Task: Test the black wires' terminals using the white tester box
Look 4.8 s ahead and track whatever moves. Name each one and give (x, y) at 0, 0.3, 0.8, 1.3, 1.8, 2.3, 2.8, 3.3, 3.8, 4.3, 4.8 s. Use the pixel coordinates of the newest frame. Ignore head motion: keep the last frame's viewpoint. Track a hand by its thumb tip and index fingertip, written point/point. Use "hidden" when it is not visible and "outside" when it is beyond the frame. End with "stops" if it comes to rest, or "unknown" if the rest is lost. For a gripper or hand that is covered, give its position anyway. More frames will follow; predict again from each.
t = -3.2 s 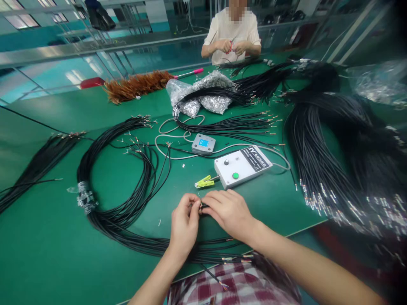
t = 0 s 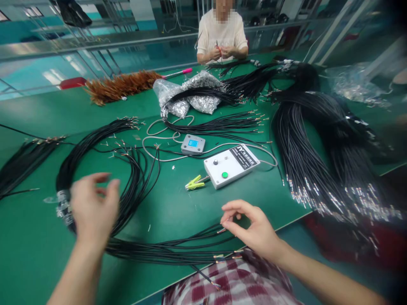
black wire with terminals: (213, 226) (212, 215) (202, 211) (204, 212) (202, 211) (201, 213) (201, 211) (201, 211) (196, 209) (178, 195) (182, 189)
left hand: (128, 184)/(123, 179) (215, 222)/(217, 225) (206, 213)/(207, 224) (207, 216)/(205, 221) (206, 214)/(204, 220) (205, 216)/(204, 223) (207, 212)/(209, 207) (202, 207)/(199, 213) (197, 209)/(195, 214) (179, 195)/(179, 200) (182, 188)/(184, 193)
right hand: (225, 220)/(222, 211) (221, 210)/(221, 199) (218, 222)/(212, 221) (218, 213)/(213, 210) (223, 228)/(212, 226) (199, 208)/(202, 210) (200, 213)/(203, 214) (205, 208)/(203, 213) (203, 212)/(199, 202) (200, 184)/(198, 182) (199, 180)/(202, 183)

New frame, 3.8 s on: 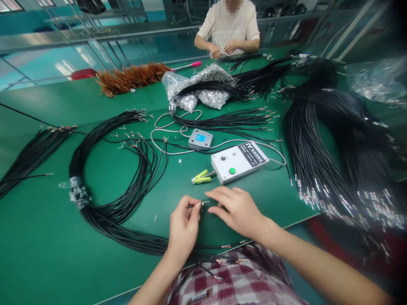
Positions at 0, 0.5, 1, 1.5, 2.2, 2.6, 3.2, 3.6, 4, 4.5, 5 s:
black wire with terminals: (202, 203) (184, 188) (188, 183) (189, 183) (187, 185) (174, 209) (121, 178) hidden hidden hidden hidden
black wire with terminals: hidden (190, 228) (190, 228) (190, 228) (190, 228) (190, 228) (184, 222) (217, 210) (211, 203) (204, 203) (203, 203)
left hand: (203, 203)/(201, 208) (186, 188)/(186, 194) (188, 182)/(190, 187) (188, 183)/(189, 186) (186, 184)/(187, 188) (169, 181)/(167, 184) (85, 171)/(64, 181) (214, 218)/(219, 219) (209, 211)/(211, 217) (207, 207)/(205, 216) (207, 207)/(205, 216)
right hand: (209, 206)/(205, 196) (206, 179)/(204, 177) (205, 175)/(207, 178) (204, 176)/(205, 177) (237, 183)/(237, 185) (232, 206)/(228, 199) (223, 229)/(222, 232) (221, 215)/(217, 208) (215, 201)/(213, 200) (207, 203)/(206, 203) (205, 199)/(206, 203)

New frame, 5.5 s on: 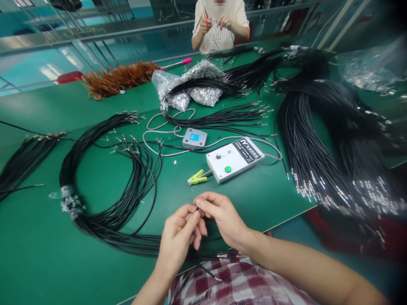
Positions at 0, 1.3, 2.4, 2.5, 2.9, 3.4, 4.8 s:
black wire with terminals: (198, 209) (198, 204) (154, 218) (154, 218) (155, 218) (153, 218) (168, 198)
black wire with terminals: hidden (204, 241) (204, 241) (204, 241) (204, 241) (204, 241) (211, 235)
left hand: (203, 210)/(204, 218) (198, 199)/(196, 205) (187, 181)/(185, 184) (187, 181)/(185, 184) (186, 181)/(185, 184) (187, 181)/(185, 185) (185, 197)/(187, 192)
right hand: (195, 200)/(195, 207) (201, 206)/(203, 205) (200, 175)/(203, 178) (200, 175)/(203, 178) (200, 175)/(201, 177) (235, 179)/(231, 177) (242, 213)/(240, 217)

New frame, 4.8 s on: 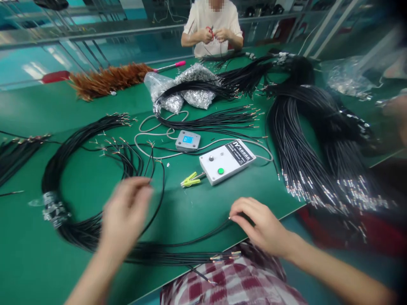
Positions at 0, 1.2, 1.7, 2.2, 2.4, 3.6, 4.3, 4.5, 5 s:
black wire with terminals: (203, 238) (202, 206) (198, 206) (195, 207) (195, 208) (188, 211) (194, 208) (197, 206) (192, 208)
left hand: (177, 200)/(179, 195) (206, 210)/(207, 220) (202, 210)/(203, 220) (201, 211)/(201, 222) (200, 211)/(201, 222) (194, 211)/(197, 217) (199, 210)/(194, 200) (197, 206)/(194, 204) (192, 204)/(191, 211)
right hand: (234, 215)/(232, 219) (203, 200)/(206, 200) (198, 201)/(200, 203) (196, 199)/(198, 205) (195, 201)/(200, 206) (207, 196)/(208, 199) (196, 207)/(196, 209) (197, 208)/(198, 212) (197, 206)/(199, 212)

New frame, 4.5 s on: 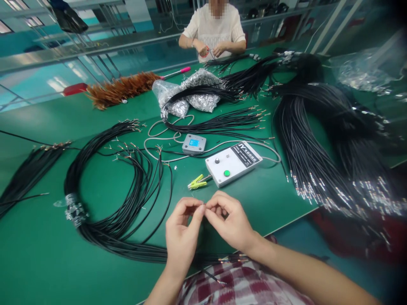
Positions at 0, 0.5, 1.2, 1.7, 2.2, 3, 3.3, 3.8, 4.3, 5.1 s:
black wire with terminals: (204, 208) (199, 210) (201, 209) (197, 210) (194, 208) (187, 224) (187, 226) (188, 225) (185, 228) (140, 184)
left hand: (204, 208)/(201, 206) (198, 206)/(198, 213) (199, 205)/(198, 208) (200, 206)/(197, 212) (193, 202)/(190, 210) (186, 186)/(183, 190) (187, 186)/(184, 190) (187, 186)/(184, 190) (181, 189)/(178, 193) unknown
right hand: (204, 209)/(205, 214) (204, 208)/(206, 213) (204, 207)/(205, 213) (197, 212)/(202, 215) (197, 206)/(202, 209) (200, 179)/(203, 183) (201, 180)/(203, 183) (225, 176)/(221, 174) (232, 183)/(231, 183) (241, 265)/(231, 250)

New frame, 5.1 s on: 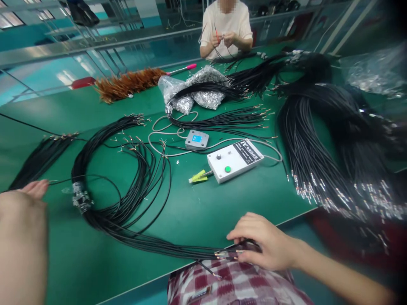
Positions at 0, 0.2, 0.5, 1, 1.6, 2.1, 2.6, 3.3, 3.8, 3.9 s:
black wire with terminals: (139, 169) (126, 155) stops
black wire with terminals: (203, 248) (203, 248) (221, 206) (216, 202) (207, 199) (208, 201) (202, 201) (201, 204) (202, 208) (205, 210)
right hand: (237, 257)/(228, 242) (236, 235)/(228, 233) (231, 194)/(227, 191) (221, 193)/(222, 186) (224, 207)/(218, 208) (207, 196)/(208, 198) (206, 196)/(205, 196) (198, 194)/(198, 199) (204, 202)/(204, 208) (207, 206)/(206, 210)

